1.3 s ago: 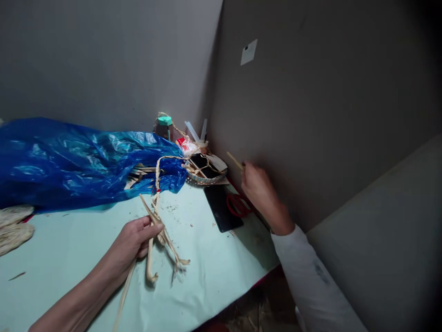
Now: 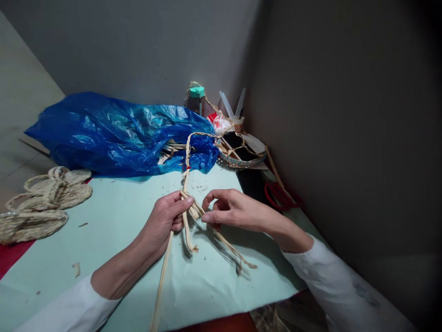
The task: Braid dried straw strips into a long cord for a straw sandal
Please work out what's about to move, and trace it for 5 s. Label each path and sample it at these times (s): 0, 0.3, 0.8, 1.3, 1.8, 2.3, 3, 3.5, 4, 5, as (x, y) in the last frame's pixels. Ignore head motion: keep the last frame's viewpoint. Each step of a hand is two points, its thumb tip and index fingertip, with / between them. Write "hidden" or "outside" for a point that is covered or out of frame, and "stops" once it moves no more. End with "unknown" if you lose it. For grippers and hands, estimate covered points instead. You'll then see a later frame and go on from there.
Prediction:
left hand: (195, 199)/(188, 207) (194, 199)/(185, 206) (195, 202)/(185, 207) (194, 197)/(192, 205) (195, 199)/(199, 200) (197, 200)/(202, 197) (195, 200)/(199, 201) (197, 200)/(196, 208) (198, 206)/(203, 204) (198, 207)/(193, 190)
right hand: (208, 218)/(209, 218) (210, 211)/(218, 221) outside (190, 208)/(191, 206) (209, 195)/(206, 205) (204, 207)/(202, 197) (202, 206)/(205, 211) (206, 207)/(209, 214) unknown

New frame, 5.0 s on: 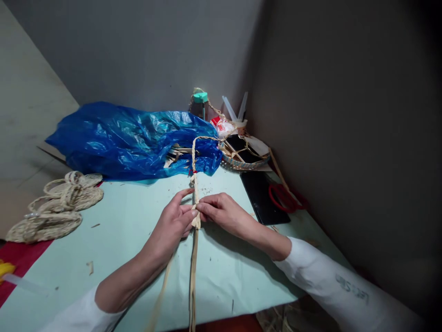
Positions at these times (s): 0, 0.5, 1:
left hand: (204, 208)/(198, 192) (202, 213)/(198, 227) (199, 210)/(197, 224)

